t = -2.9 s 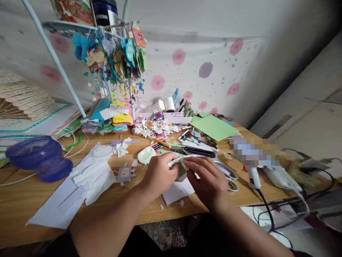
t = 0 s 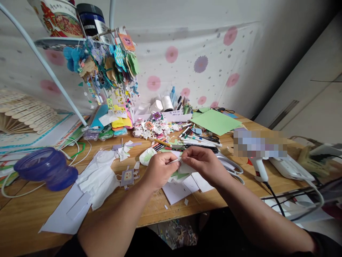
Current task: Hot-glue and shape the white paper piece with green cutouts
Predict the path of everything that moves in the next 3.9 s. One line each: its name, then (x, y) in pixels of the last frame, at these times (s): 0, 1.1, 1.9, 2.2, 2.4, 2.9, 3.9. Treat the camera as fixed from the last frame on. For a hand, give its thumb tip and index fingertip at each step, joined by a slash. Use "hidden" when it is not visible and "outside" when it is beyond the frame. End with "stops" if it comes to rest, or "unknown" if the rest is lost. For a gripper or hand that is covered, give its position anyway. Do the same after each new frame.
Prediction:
white paper piece with green cutouts: (182, 170) (178, 164) (175, 164) (175, 165) (173, 165) (171, 164) (183, 174)
left hand: (182, 163)/(180, 167) (177, 156)/(175, 160) (173, 154)/(170, 163) (174, 155)/(171, 163) (174, 155)/(172, 162) (175, 152)/(174, 152) (182, 165)/(178, 165)
right hand: (182, 158)/(183, 162) (192, 164)/(186, 148) (185, 165)/(178, 162) (184, 167)/(176, 165) (183, 168)/(174, 163) (178, 176)/(174, 156) (183, 161)/(181, 161)

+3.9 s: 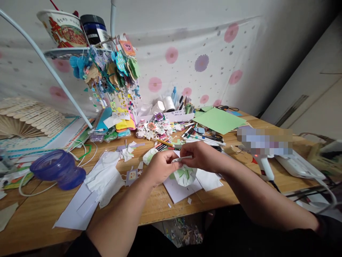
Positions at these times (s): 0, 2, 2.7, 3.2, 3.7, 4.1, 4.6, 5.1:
white paper piece with green cutouts: (185, 173) (176, 151) (177, 151) (181, 157) (186, 167) (190, 172) (188, 177) (191, 178)
white hot glue gun: (262, 157) (203, 159) (207, 159) (234, 159) (260, 159) stops
left hand: (184, 165)/(180, 164) (173, 150)/(172, 153) (171, 151)/(171, 153) (175, 153)/(173, 155) (182, 160)/(181, 160) (184, 165)/(186, 167) (185, 167)/(186, 168) (185, 169)/(186, 170)
right hand: (185, 161)/(183, 161) (198, 169)/(202, 171) (203, 168)/(205, 169) unknown

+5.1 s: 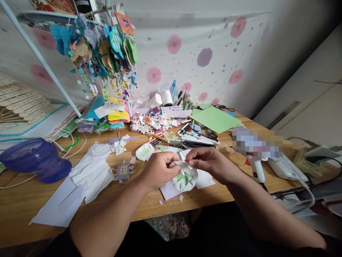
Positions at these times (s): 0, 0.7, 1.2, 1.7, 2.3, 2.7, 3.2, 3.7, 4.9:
white paper piece with green cutouts: (185, 176) (183, 174) (182, 175) (181, 170) (180, 171) (179, 169) (177, 166) (178, 166) (189, 177)
left hand: (179, 166)/(180, 167) (177, 164)/(176, 166) (177, 164)/(178, 165) (179, 160)/(176, 162) (178, 161)/(173, 165) (180, 161)/(177, 161) (179, 157)/(178, 155) (180, 158)/(177, 158) (183, 167)/(178, 170)
right hand: (188, 162)/(189, 164) (184, 158)/(185, 164) (181, 159)/(183, 162) (192, 156)/(192, 161) (183, 163)/(185, 164) (179, 158)/(184, 162) (189, 158)/(189, 163) (180, 161)/(185, 166) (190, 155)/(185, 156)

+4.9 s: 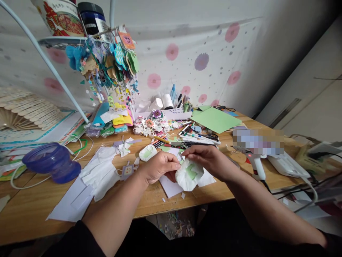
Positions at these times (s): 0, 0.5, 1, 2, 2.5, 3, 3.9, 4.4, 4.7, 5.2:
white paper piece with green cutouts: (189, 174) (186, 153) (181, 147) (180, 149) (180, 150) (180, 150) (179, 149) (182, 153) (184, 158) (190, 175)
white hot glue gun: (255, 158) (256, 155) (260, 158) (209, 158) (215, 157) (211, 155) (213, 161) (254, 149) (248, 149) (249, 153)
left hand: (183, 165)/(179, 168) (177, 151)/(176, 155) (173, 147)/(172, 151) (174, 149)/(173, 155) (171, 148)/(171, 154) (172, 150)/(172, 156) (171, 150)/(171, 154) (174, 151)/(173, 155) (178, 155)/(175, 160) (182, 170)/(179, 174)
right hand: (189, 154)/(185, 155) (252, 164)/(252, 165) (239, 170)/(231, 162) (199, 166)/(200, 166) (204, 166)/(208, 169) (200, 164)/(204, 167) (202, 170)/(204, 169) (242, 154)/(246, 158) (239, 154)/(247, 160) (189, 158)/(188, 161)

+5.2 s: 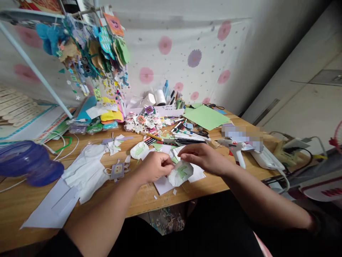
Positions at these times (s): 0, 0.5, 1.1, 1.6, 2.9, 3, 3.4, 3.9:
white paper piece with green cutouts: (181, 172) (181, 177) (179, 172) (179, 175) (166, 159) (163, 153) (153, 143) (152, 141)
left hand: (173, 167)/(170, 172) (173, 169)/(172, 173) (175, 165)/(175, 167) (172, 157)/(176, 165) (164, 143)/(163, 150) (160, 142)/(158, 148) (147, 134)/(147, 139) (149, 133)/(144, 136)
right hand: (180, 156)/(179, 158) (181, 166)/(181, 167) (180, 161)/(179, 160) (179, 162)/(180, 160) (167, 144)/(170, 152) (168, 137)/(167, 146) (166, 142)/(170, 146) (168, 141)/(172, 145)

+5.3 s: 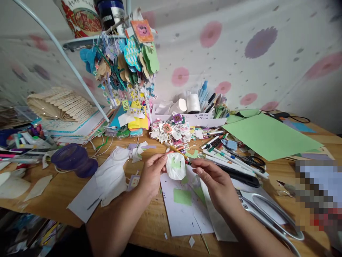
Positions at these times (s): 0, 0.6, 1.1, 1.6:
white paper piece with green cutouts: (176, 166) (184, 164) stops
left hand: (168, 156)/(169, 159) (179, 170)/(177, 176) stops
right hand: (196, 169)/(193, 163) (193, 168)/(194, 177) (196, 172)/(194, 160) (201, 164)/(194, 158)

